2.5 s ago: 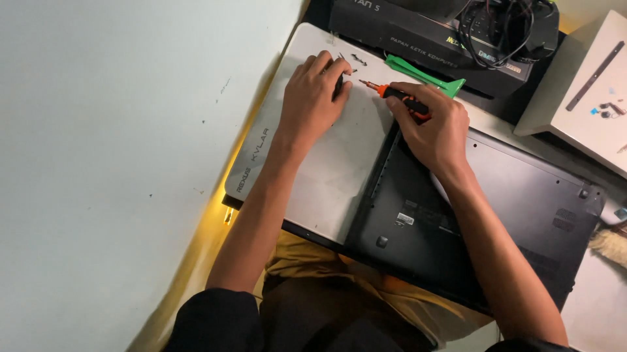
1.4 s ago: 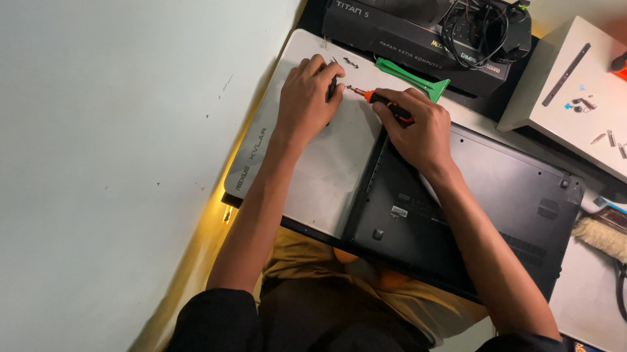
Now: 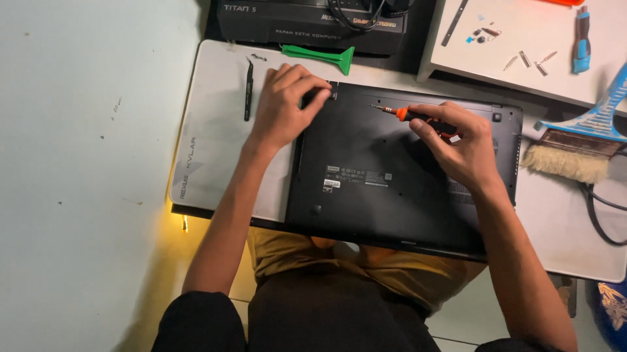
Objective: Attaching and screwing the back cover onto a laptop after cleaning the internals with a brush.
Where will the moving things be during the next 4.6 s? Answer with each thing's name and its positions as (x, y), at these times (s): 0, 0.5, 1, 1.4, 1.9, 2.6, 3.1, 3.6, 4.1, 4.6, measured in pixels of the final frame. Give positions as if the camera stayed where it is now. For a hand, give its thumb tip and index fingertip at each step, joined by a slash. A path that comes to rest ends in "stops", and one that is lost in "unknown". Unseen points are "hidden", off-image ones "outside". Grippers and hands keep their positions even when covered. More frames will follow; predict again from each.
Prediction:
orange and black screwdriver: (423, 119) (579, 138) (578, 116) (575, 114) (574, 114) (570, 170) (561, 177) (565, 180) (555, 187) (540, 190)
left hand: (324, 88)/(323, 90) (390, 97)/(393, 92) (491, 126)/(494, 103) (487, 128)/(477, 105) (488, 127)/(477, 106) (502, 150)/(500, 147) (497, 152)/(493, 152) (508, 147)/(490, 154) (494, 159)/(479, 161) (490, 159)/(471, 162)
right hand: (413, 122)/(410, 109) (572, 141)/(577, 132) (572, 116)/(571, 115) (568, 115)/(569, 115) (569, 114)/(572, 113) (562, 169)/(566, 163) (554, 179)/(556, 172) (560, 184)/(562, 177) (550, 189)/(551, 182) (531, 194)/(534, 184)

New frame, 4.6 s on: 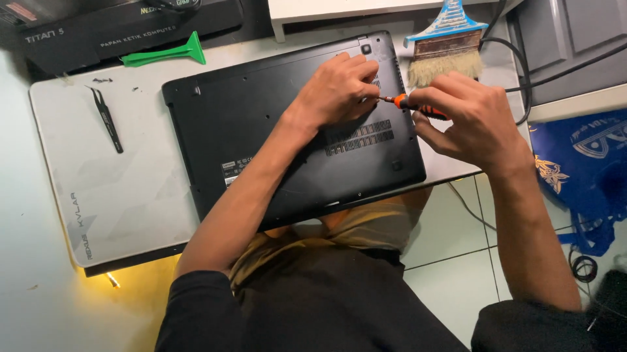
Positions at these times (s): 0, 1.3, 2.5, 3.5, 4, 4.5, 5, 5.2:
orange and black screwdriver: (417, 105) (392, 194) (399, 194) (241, 103) (231, 91) (286, 94) (286, 108) (283, 111)
left hand: (376, 91)/(359, 100) (362, 190)/(360, 193) (360, 187)/(370, 158) (124, 93)/(119, 87) (129, 87)/(129, 90) (262, 211)/(257, 210) (256, 217)/(266, 230) (254, 223)/(267, 232)
right hand: (412, 111)/(410, 101) (383, 201)/(387, 187) (393, 206)/(394, 189) (243, 113)/(234, 100) (229, 94)/(225, 84) (284, 95)/(286, 94) (282, 109)/(291, 116) (281, 113)/(288, 117)

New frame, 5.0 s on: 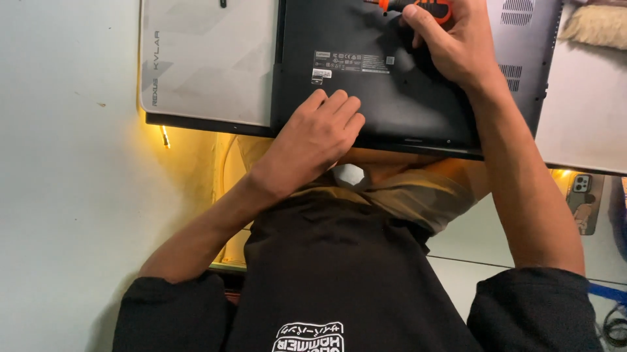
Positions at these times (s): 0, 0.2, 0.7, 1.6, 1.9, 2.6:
orange and black screwdriver: (413, 6) (410, 7) (406, 12) (407, 13) (412, 17) (405, 16)
left hand: (334, 119)/(339, 136) (326, 126)/(338, 140) (328, 130)/(342, 138) (330, 121)/(346, 128) (329, 120)/(344, 128) (348, 127)/(342, 123)
right hand: (409, 5)/(413, 19) (408, 7)/(412, 18) (404, 15)/(399, 4) (406, 15)/(400, 7) (408, 12)/(421, 41) (406, 16)/(411, 22)

